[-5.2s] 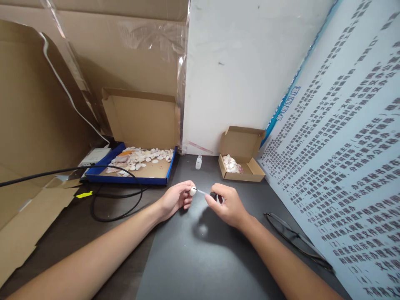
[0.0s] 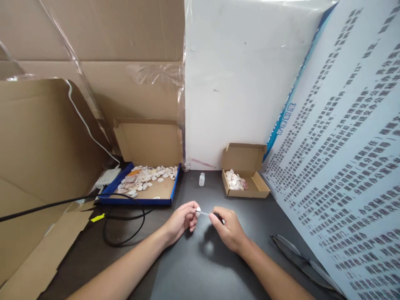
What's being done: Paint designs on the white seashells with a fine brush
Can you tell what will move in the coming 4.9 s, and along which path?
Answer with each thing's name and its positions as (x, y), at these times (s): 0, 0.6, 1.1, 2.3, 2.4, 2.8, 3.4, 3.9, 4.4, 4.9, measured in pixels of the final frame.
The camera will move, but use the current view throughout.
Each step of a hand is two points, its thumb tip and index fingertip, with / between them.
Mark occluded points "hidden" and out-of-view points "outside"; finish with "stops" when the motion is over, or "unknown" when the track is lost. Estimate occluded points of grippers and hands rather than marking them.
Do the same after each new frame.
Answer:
small white seashell: (198, 211) (201, 205) (199, 205) (201, 208) (201, 208) (202, 208) (206, 215) (204, 210) stops
fine brush with black cap handle: (212, 216) (214, 210) (214, 209) (215, 212) (216, 210) (216, 210) (222, 219) (218, 209) (222, 208) (223, 210)
left hand: (199, 211)/(197, 212) (202, 204)/(200, 207) (201, 206)/(200, 207) (201, 208)/(200, 207) (201, 209)/(200, 208) (202, 209)/(202, 208) (206, 217)/(206, 216) (204, 210)/(203, 210) stops
right hand: (209, 213)/(216, 224) (210, 207)/(219, 221) (211, 207)/(219, 221) (213, 210)/(216, 225) (213, 209)/(218, 225) (212, 209)/(218, 223) (220, 221)/(224, 233) (218, 207)/(223, 220) (221, 205)/(227, 220) (222, 207)/(226, 222)

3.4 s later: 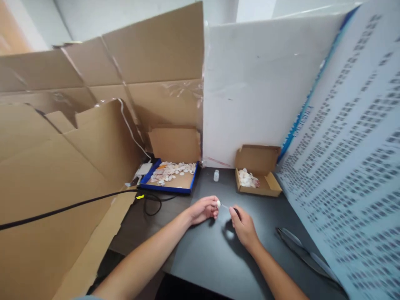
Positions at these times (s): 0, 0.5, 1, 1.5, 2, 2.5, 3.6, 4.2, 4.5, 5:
fine brush with black cap handle: (232, 209) (229, 201) (232, 201) (233, 202) (230, 203) stops
right hand: (230, 209)/(233, 221) (229, 199)/(233, 211) (231, 198)/(236, 212) (232, 199)/(235, 212) (229, 201)/(234, 213) (230, 201)/(235, 213) (228, 201)/(233, 214) stops

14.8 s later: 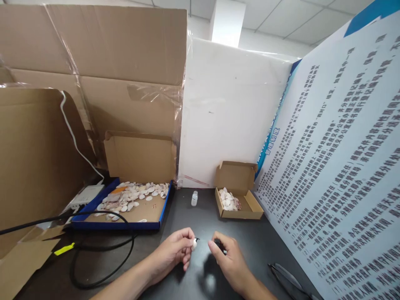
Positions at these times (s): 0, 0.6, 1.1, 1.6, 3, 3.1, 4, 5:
right hand: (208, 240)/(217, 255) (205, 245)/(220, 258) (206, 244)/(216, 256) (207, 242)/(214, 254) (205, 246)/(212, 257) (206, 244)/(214, 256) (206, 244)/(213, 254) (204, 249)/(210, 256)

